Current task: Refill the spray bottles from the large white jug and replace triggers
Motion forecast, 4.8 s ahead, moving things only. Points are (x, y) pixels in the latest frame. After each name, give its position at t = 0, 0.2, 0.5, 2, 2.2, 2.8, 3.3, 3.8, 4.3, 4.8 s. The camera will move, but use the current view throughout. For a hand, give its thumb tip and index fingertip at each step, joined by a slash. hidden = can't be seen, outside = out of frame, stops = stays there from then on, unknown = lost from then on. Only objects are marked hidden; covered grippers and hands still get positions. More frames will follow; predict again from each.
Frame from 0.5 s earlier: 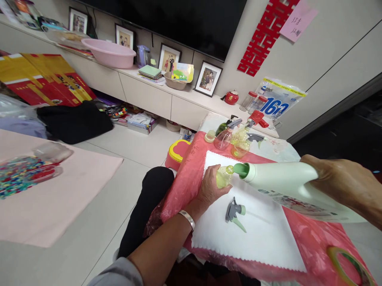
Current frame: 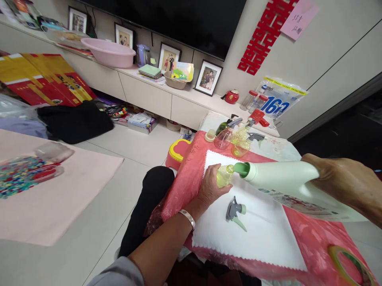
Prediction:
gray and pale green spray trigger: (234, 211) (234, 211) (234, 211) (234, 211) (234, 211) (300, 189) (276, 150) (234, 160) (232, 163) (230, 165)
large white jug with green spout: (295, 187) (293, 187) (290, 187) (274, 169) stops

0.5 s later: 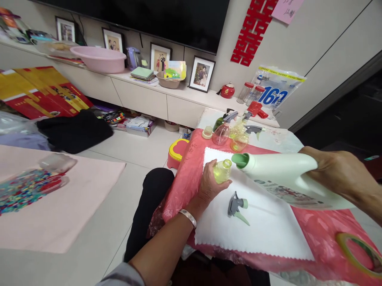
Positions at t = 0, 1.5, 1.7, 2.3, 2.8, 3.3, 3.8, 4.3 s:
gray and pale green spray trigger: (235, 206) (235, 206) (235, 206) (299, 179) (271, 141) (230, 155) (229, 158) (227, 160)
large white jug with green spout: (290, 178) (272, 161) stops
right hand: (304, 170)/(302, 164) (274, 197)/(274, 189) (251, 207)/(244, 198) (283, 177)/(282, 165) (272, 143)/(258, 132) (233, 157)/(226, 149) (232, 160)/(224, 154) (228, 164)/(227, 158)

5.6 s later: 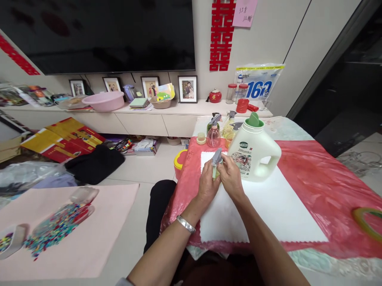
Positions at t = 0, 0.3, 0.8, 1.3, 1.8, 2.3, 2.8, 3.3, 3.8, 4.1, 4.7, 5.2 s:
translucent yellow-green spray bottle: (215, 174) (217, 184) (223, 192) (223, 193) stops
gray and pale green spray trigger: (216, 159) (218, 166) (224, 175) stops
left hand: (222, 171)/(217, 158) (227, 181)/(220, 168) (221, 181)/(224, 170) (222, 180)/(219, 174) (221, 179)/(217, 174) (217, 176)/(214, 174) (218, 176)/(216, 174) (218, 177)/(215, 174) (218, 178)/(214, 172) (217, 175)/(215, 172) (218, 177)/(214, 172) (218, 178)/(215, 173)
right hand: (219, 163)/(216, 155) (221, 172)/(218, 164) (228, 178)/(222, 172) (228, 180)/(222, 175) (223, 181)/(222, 175) (223, 181)/(223, 179) (223, 181)/(223, 181) (222, 183)/(219, 178) (219, 183)/(221, 173) stops

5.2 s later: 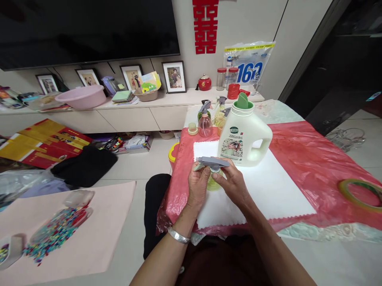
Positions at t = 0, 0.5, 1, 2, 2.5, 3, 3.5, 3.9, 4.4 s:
left hand: (210, 167)/(207, 162) (211, 169)/(209, 165) (209, 169)/(209, 165) (209, 166)/(208, 162) (210, 169)/(207, 162) (210, 169)/(208, 161) (210, 168)/(207, 161) (209, 168)/(208, 162) (204, 176)/(207, 166)

